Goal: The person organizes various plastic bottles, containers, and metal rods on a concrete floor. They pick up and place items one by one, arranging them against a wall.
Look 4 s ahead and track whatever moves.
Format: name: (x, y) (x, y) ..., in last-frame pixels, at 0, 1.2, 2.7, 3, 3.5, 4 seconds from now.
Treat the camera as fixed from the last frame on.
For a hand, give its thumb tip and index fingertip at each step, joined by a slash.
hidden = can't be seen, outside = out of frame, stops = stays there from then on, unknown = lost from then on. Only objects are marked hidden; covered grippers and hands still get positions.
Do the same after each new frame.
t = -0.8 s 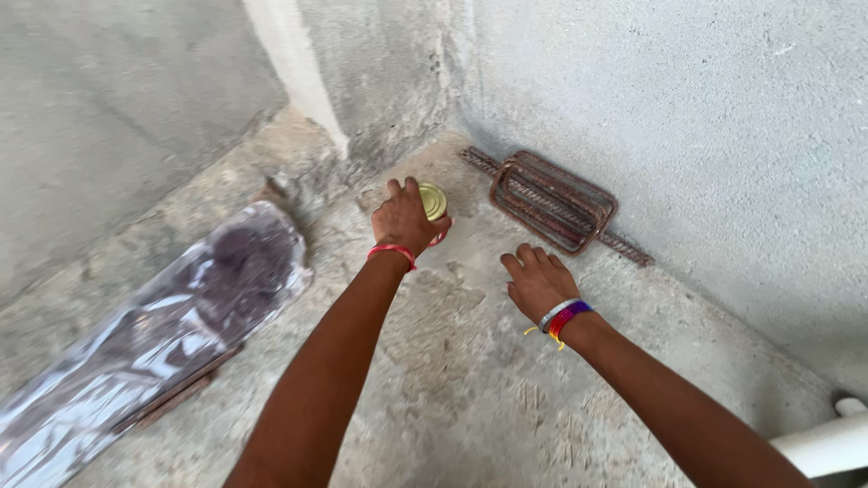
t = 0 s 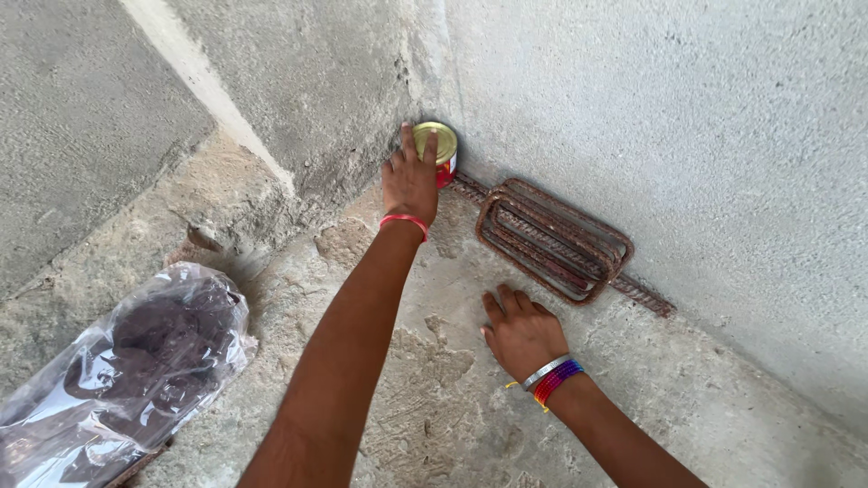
red tin can with gold lid: (435, 152) (370, 187) stops
short rusty metal rod: (140, 465) (151, 461) (540, 274) (537, 242) (539, 223) (536, 226)
left hand: (418, 181)/(427, 132) (180, 441)/(181, 420) (387, 380)/(394, 358) (402, 367)/(408, 347) (399, 357)/(417, 320) (395, 378)/(420, 339)
right hand: (485, 331)/(489, 295) (381, 416)/(378, 386) (553, 315)/(559, 326) (557, 276)/(565, 285) (554, 249)/(567, 241) (575, 246)/(560, 236)

